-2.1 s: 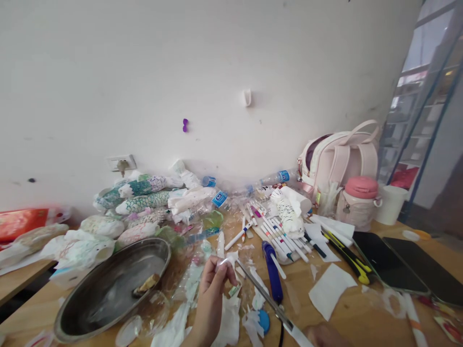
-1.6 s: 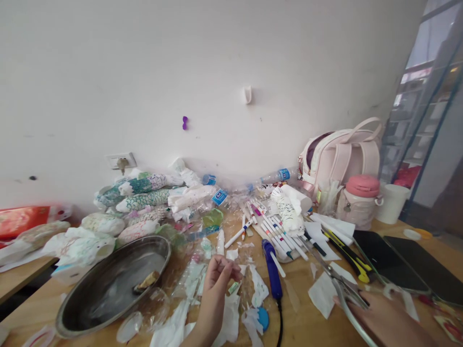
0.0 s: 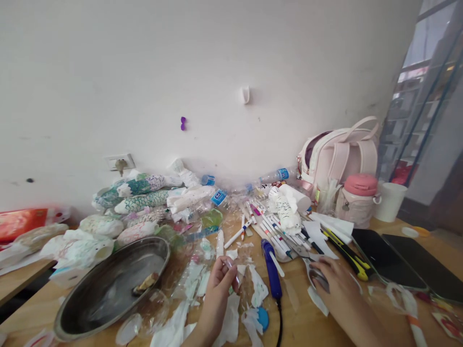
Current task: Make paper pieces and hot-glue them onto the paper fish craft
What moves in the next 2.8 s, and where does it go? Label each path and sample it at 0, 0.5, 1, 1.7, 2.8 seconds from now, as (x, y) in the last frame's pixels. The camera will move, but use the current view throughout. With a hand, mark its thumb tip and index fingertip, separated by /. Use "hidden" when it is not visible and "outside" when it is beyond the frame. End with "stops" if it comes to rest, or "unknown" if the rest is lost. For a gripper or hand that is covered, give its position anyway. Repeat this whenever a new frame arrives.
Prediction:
white glue bottle: (299, 199) (299, 199) (299, 199) (299, 199) (288, 187)
left hand: (238, 263)/(234, 269) (240, 265)/(235, 271) (241, 266)/(236, 273) (239, 262)/(235, 273) (226, 258)/(227, 253)
right hand: (317, 275)/(311, 265) (296, 305)/(285, 285) (294, 299)/(285, 288) (307, 276)/(304, 283) (290, 189)/(294, 187)

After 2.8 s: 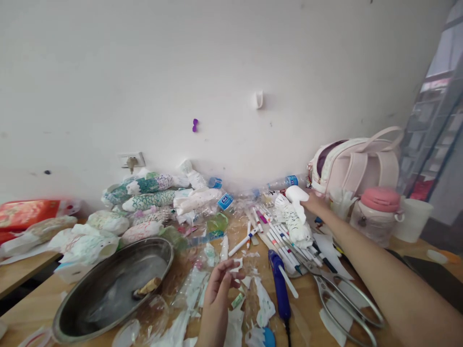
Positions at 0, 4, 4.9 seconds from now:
white tissue sheet: hidden (240, 279) (253, 300)
left hand: (231, 269)/(233, 263) (227, 265)/(229, 236) (236, 270)/(230, 208)

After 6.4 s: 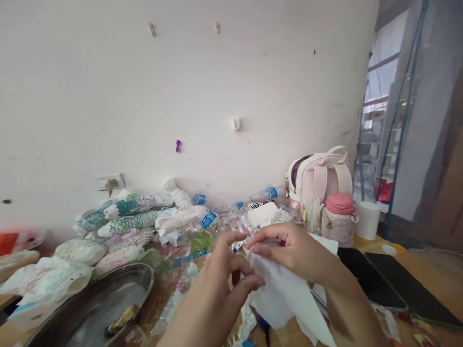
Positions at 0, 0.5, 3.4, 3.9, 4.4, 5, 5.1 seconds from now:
white tissue sheet: (282, 291) (277, 305) (230, 218) (225, 243) (212, 240) (210, 244) (210, 245)
wooden-handled paintbrush: (125, 318) (125, 318) hidden (132, 211) (235, 189) (248, 204) (254, 203)
left hand: (255, 275)/(250, 239) (255, 278)/(252, 252) (225, 217)/(220, 217) (219, 217)/(221, 213) (208, 221)/(208, 216) (203, 220)/(203, 211) (203, 220)/(203, 210)
right hand: (252, 249)/(245, 251) (252, 269)/(247, 262) unknown

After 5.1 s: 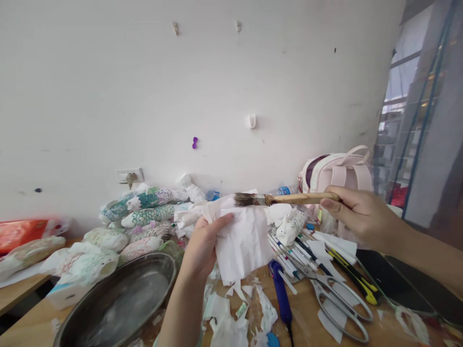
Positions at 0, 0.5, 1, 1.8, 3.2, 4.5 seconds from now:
white tissue sheet: (241, 237) (245, 233) (253, 237) (274, 265) (278, 273) (290, 268)
wooden-handled paintbrush: (284, 199) (262, 174) (229, 218) (158, 308) stops
left hand: (234, 213)/(232, 204) (242, 215)/(241, 211) (252, 218)/(251, 216) (273, 236)/(271, 225) (273, 242)/(266, 243) (270, 255)/(263, 254)
right hand: (319, 199)/(327, 213) (298, 190)/(311, 209) (144, 327)/(146, 322) (288, 229)/(274, 223) (320, 230)/(285, 242) (283, 242)/(286, 237)

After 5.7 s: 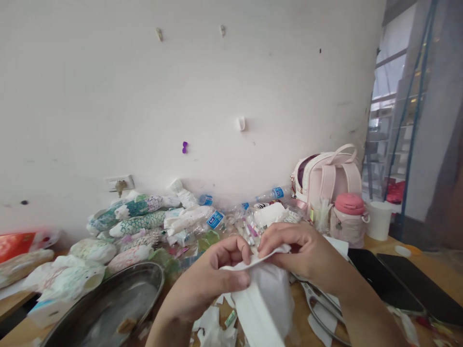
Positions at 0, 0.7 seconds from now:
white tissue sheet: (262, 294) (246, 232)
left hand: (252, 274)/(243, 267) (243, 235)/(242, 228)
right hand: (262, 256)/(258, 262) (316, 275)/(319, 283)

